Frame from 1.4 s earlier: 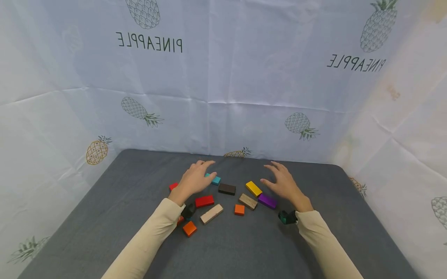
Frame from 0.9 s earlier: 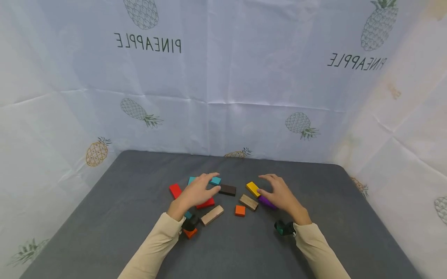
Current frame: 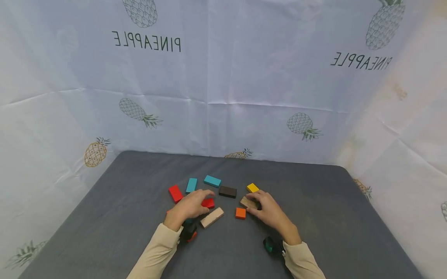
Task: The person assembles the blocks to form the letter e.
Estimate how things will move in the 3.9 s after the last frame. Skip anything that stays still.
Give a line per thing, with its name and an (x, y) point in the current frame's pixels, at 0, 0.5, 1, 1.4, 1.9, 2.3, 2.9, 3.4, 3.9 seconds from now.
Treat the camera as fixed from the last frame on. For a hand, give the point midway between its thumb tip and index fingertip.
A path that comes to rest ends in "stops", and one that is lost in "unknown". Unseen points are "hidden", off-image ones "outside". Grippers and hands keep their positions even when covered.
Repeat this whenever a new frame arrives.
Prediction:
red rectangular block: (207, 203) (208, 203) (216, 204) (223, 215) (225, 222) (221, 218) (222, 214) (231, 221) (235, 223)
tan wood-grain block: (248, 203) (249, 205) (254, 211) (249, 215) (244, 220) (243, 224) (248, 218) (250, 222) (253, 223)
long pale wooden block: (212, 217) (212, 217) (213, 219) (211, 213) (209, 205) (207, 200) stops
left hand: (211, 206) (209, 207) (218, 207) (228, 221) (226, 228) (223, 222) (223, 219) (235, 226) (236, 227)
right hand: (247, 206) (248, 208) (253, 214) (248, 218) (242, 224) (241, 230) (247, 222) (247, 227) (249, 229)

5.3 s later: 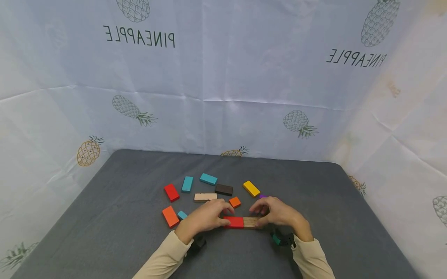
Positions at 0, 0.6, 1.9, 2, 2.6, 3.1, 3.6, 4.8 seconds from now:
purple rectangular block: (263, 197) (267, 200) (267, 201) (267, 201) (265, 202) (262, 207) (260, 206) (259, 210)
left hand: (233, 223) (243, 230) (242, 234) (242, 234) (242, 237) stops
right hand: (253, 222) (267, 204) (269, 206) (269, 206) (267, 209) (262, 208) (259, 207) (258, 201)

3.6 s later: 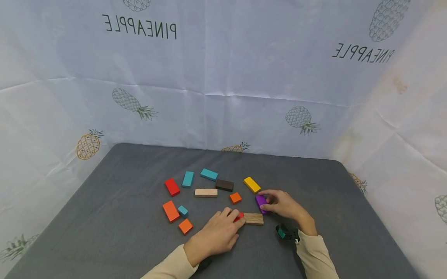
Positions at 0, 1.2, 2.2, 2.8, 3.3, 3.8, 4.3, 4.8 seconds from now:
yellow rectangular block: (252, 184) (252, 184) (249, 185) (245, 188) (244, 190) (245, 191) (245, 191) (246, 195)
right hand: (260, 203) (259, 198) (250, 190) (246, 194) (247, 197) (248, 197) (248, 196) (242, 196)

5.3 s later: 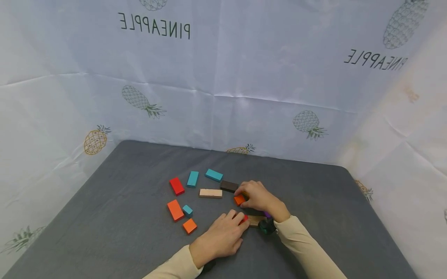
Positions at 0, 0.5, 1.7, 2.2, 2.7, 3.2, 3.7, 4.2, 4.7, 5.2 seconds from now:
orange square block: (240, 199) (231, 201) (216, 207) stops
purple rectangular block: (267, 214) (267, 214) (267, 214) (267, 214) (267, 214) (267, 214) (267, 214) (267, 214) (267, 214) (263, 206)
right hand: (238, 204) (227, 205) (229, 188) (232, 190) (235, 190) (236, 190) (245, 179) (252, 186) (254, 193) (258, 205)

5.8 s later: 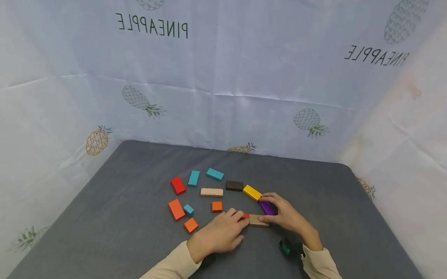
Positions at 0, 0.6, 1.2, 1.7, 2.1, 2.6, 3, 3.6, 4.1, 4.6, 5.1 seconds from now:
left hand: (247, 234) (245, 235) (244, 235) (244, 236) (244, 236) (244, 236) (245, 237) (245, 234) (228, 208) (220, 208) (216, 206)
right hand: (259, 211) (260, 213) (264, 215) (269, 211) (269, 213) (267, 210) (260, 213) stops

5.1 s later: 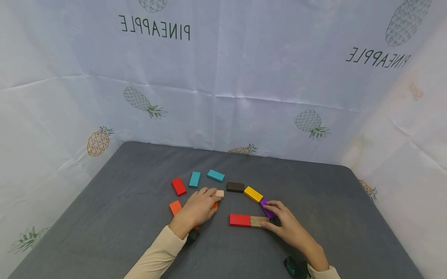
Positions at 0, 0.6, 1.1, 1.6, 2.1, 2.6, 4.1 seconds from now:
long pale wooden block: (217, 193) (210, 193) (202, 193) hidden hidden hidden hidden
orange square block: (215, 205) (207, 205) (198, 204) (196, 208) hidden hidden hidden
teal rectangular block: (216, 175) (216, 175) (216, 175) (216, 175) (219, 177) (219, 178) (219, 189)
left hand: (217, 208) (209, 209) (200, 209) (211, 193) (218, 181) (218, 181) (219, 193)

